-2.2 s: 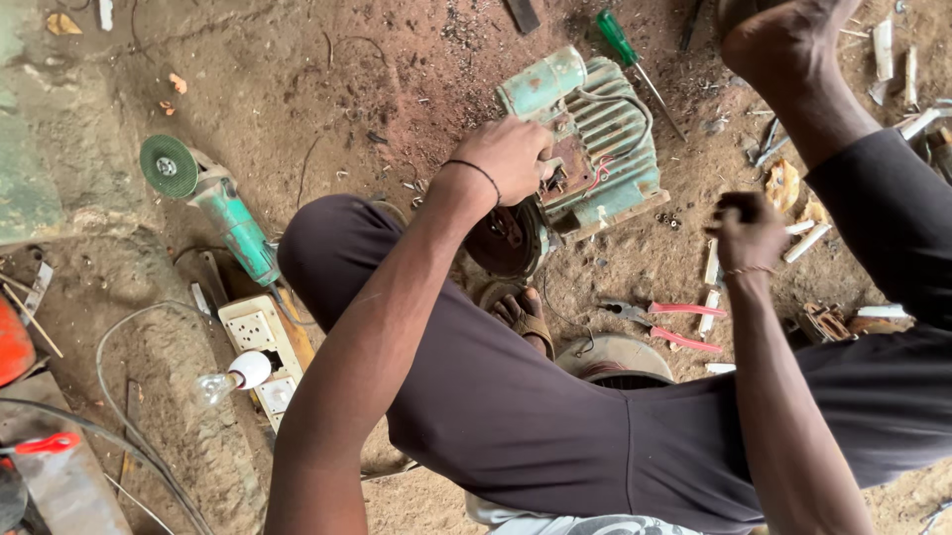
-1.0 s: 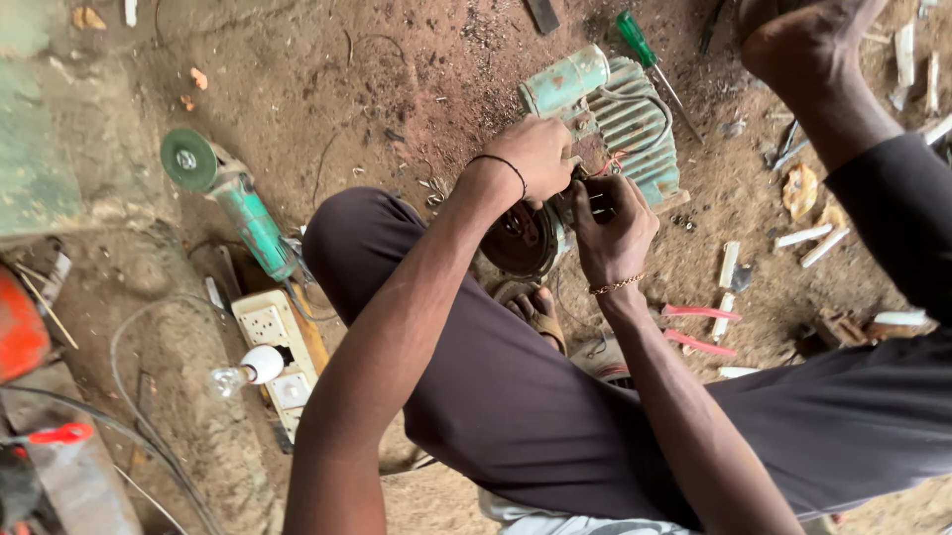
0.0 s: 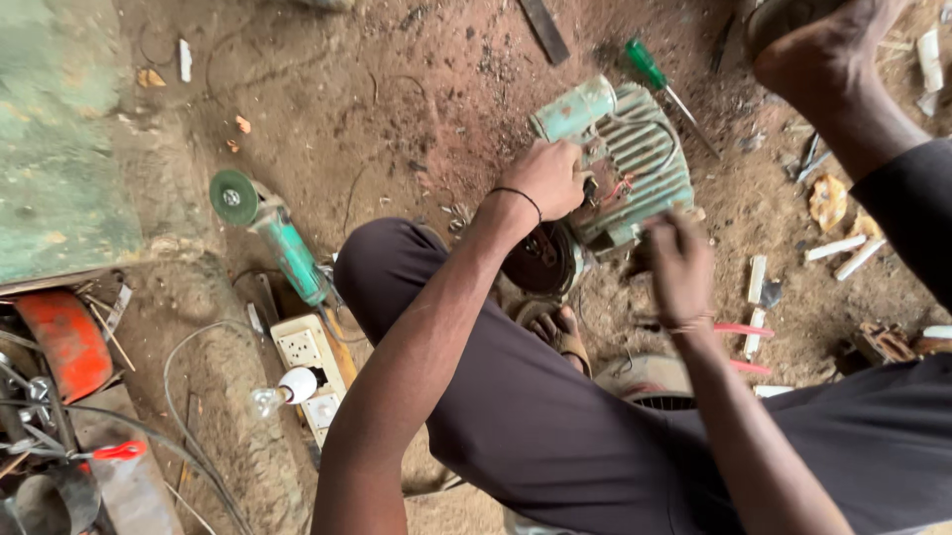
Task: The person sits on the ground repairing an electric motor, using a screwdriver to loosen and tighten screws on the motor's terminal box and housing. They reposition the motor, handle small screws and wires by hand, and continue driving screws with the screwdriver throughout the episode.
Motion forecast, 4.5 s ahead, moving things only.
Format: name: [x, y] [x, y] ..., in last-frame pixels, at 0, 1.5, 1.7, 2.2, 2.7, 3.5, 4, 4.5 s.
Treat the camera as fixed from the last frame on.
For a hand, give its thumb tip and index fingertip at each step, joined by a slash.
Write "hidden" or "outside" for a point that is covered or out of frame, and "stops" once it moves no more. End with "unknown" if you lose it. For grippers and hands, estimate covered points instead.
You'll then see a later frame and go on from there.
green-handled screwdriver: [666, 89] [655, 348] [673, 317] [649, 240] [649, 242] [654, 243] [645, 241] [672, 236]
left hand: [580, 174]/[566, 174] [563, 163]/[574, 159] [562, 159]/[570, 146] [564, 144]/[566, 137] [571, 150]/[570, 140] [567, 151]/[569, 150] [570, 155]/[570, 144] [575, 149]/[574, 146]
right hand: [655, 220]/[641, 220] [660, 359]/[652, 341] [692, 346]/[682, 320] [669, 255]/[668, 238] [666, 255]/[673, 253] [664, 257]/[670, 260] [661, 257]/[667, 256] [670, 253]/[678, 251]

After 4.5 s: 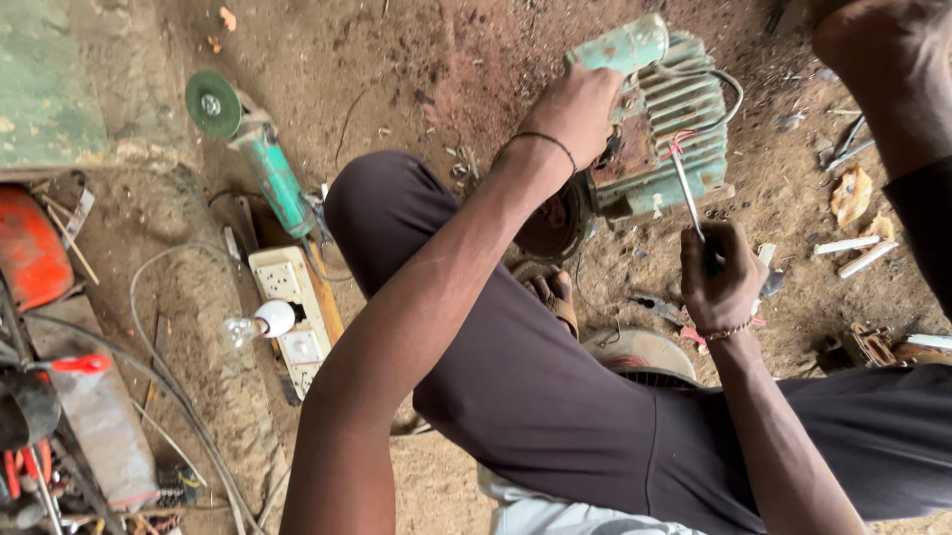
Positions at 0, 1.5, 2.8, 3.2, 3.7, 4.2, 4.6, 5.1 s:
green-handled screwdriver: [693, 213] [617, 182] [824, 209] [824, 209] [824, 209] [824, 209] [824, 209] [817, 202]
left hand: [603, 102]/[602, 98] [603, 126]/[594, 122] [581, 145]/[595, 140] [594, 125]/[602, 122] [589, 144]/[608, 133] [607, 142]/[626, 134] [585, 175]/[628, 149] [600, 180]/[618, 129]
right hand: [685, 229]/[692, 229] [643, 189]/[646, 161] [724, 184]/[722, 167] [613, 153]/[625, 142] [675, 154]/[683, 153] [608, 188]/[614, 169] [782, 193]/[783, 182] [785, 217]/[799, 225]

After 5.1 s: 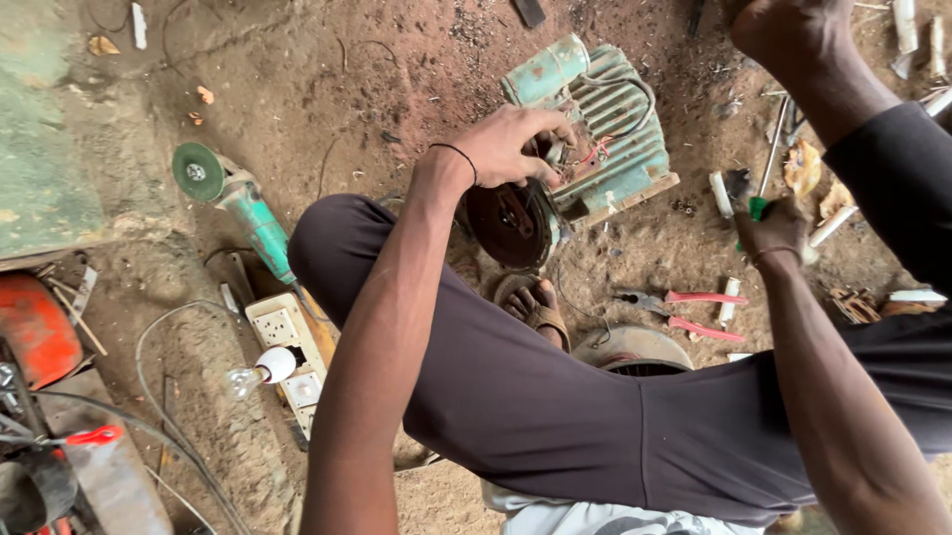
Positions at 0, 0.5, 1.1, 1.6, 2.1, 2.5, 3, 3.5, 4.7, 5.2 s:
green-handled screwdriver: [766, 178] [684, 236] [649, 206] [641, 204] [622, 201] [626, 205] [618, 227] [655, 269] [599, 256] [599, 256]
small black and metal terminal block: [552, 152] [557, 150] [569, 159] [567, 157] [562, 163] [565, 163] stops
left hand: [556, 187]/[565, 138] [533, 148]/[575, 143] [546, 163]/[592, 150] [547, 165]/[596, 149] [536, 165]/[593, 150] [532, 159]/[594, 152] [545, 166]/[598, 158] [552, 185]/[589, 146] [556, 173]/[582, 153] [560, 177]/[579, 152]
right hand: [745, 198]/[761, 203] [696, 275]/[704, 243] [701, 221]/[681, 210] [686, 213]/[671, 212] [662, 207]/[656, 225] [657, 203]/[648, 223] [635, 212]/[633, 247] [675, 258]/[662, 261] [581, 178]/[588, 180] [571, 190]/[574, 186]

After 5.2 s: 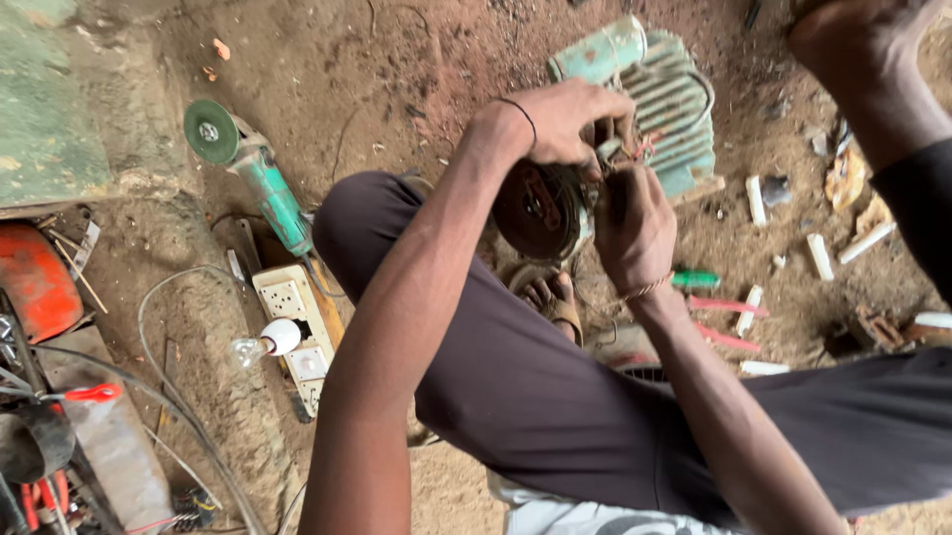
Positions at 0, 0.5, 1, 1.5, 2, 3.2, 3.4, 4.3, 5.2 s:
left hand: [595, 169]/[618, 144] [595, 170]/[619, 140] [591, 155]/[616, 137] [594, 159]/[617, 139] [592, 171]/[617, 136] [581, 175]/[619, 142] [580, 171]/[617, 134] [565, 151]/[607, 134] [586, 158]/[613, 131]
right hand: [608, 185]/[613, 181] [623, 186]/[622, 184] [604, 177]/[614, 174] [604, 198]/[606, 195] [612, 239]/[614, 235] [705, 171]/[709, 167] [753, 185]/[760, 173] [600, 182]/[598, 168] [584, 171]/[596, 162]

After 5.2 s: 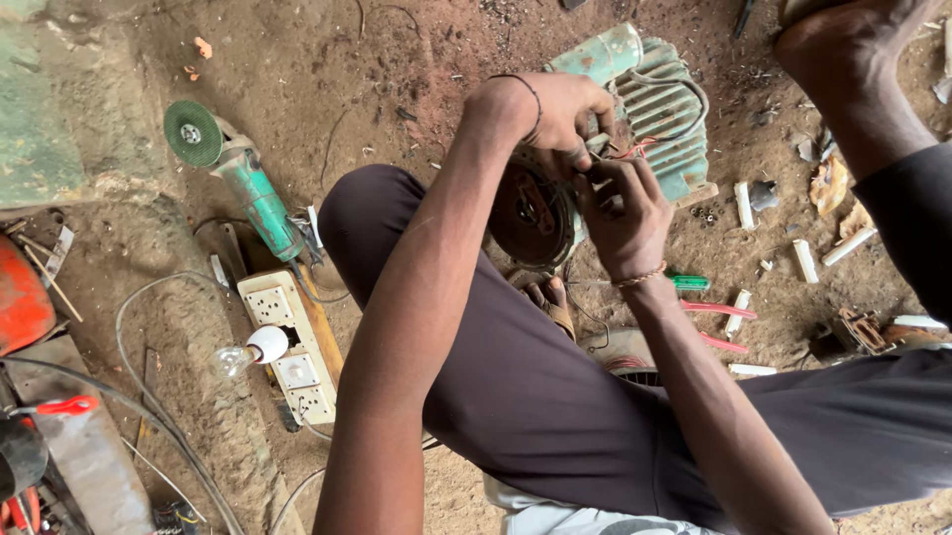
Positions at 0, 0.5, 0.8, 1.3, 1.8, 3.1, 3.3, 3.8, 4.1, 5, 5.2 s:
green-handled screwdriver: [674, 282] [674, 282] [674, 282] [674, 282] [656, 305] [775, 312] [766, 313] [766, 331] [746, 315] [690, 310] [683, 307]
small black and metal terminal block: [595, 146] [596, 147] [595, 148] [592, 146] [583, 147] [572, 149] [572, 148] [570, 152] [565, 156] [555, 148] [555, 148]
left hand: [581, 165]/[607, 138] [583, 165]/[606, 137] [582, 166]/[607, 138] [577, 166]/[606, 136] [565, 153]/[599, 122] [556, 159]/[582, 128] [563, 156]/[582, 126] [564, 182]/[575, 128] [563, 184]/[577, 119] [555, 176]/[563, 124] [556, 176]/[566, 124]
right hand: [579, 178]/[592, 169] [607, 191]/[611, 186] [760, 178]/[758, 172] [724, 216]/[733, 214] [636, 283]/[636, 252] [616, 301]/[623, 278] [613, 299]/[620, 277] [617, 300]/[620, 285] [606, 297]/[621, 276] [583, 283]/[572, 274] [582, 284]/[570, 279]

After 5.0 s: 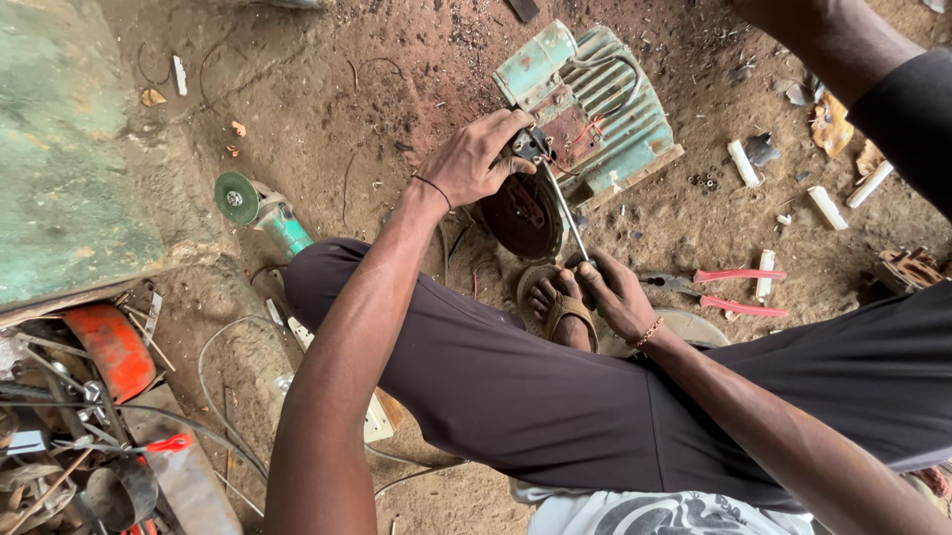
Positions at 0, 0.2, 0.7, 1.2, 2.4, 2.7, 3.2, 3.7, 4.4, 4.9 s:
green-handled screwdriver: [579, 241] [577, 241] [586, 235] [581, 231] [599, 226] [601, 221] [603, 225] [604, 222] [616, 235] [618, 229]
left hand: [534, 171]/[532, 122] [534, 170]/[533, 122] [534, 168]/[530, 124] [525, 164]/[530, 123] [541, 172]/[539, 120] [540, 165]/[537, 117] [523, 153]/[541, 116] [533, 172]/[539, 119] [536, 166]/[548, 113] [536, 165]/[544, 117]
right hand: [583, 267]/[574, 261] [582, 268]/[574, 267] [594, 250]/[588, 253] [596, 240]/[585, 264] [599, 258]/[612, 242] [615, 241]/[616, 247] [630, 226]/[615, 269] [620, 243]/[622, 232] [637, 265]/[646, 264] [634, 256]/[643, 249]

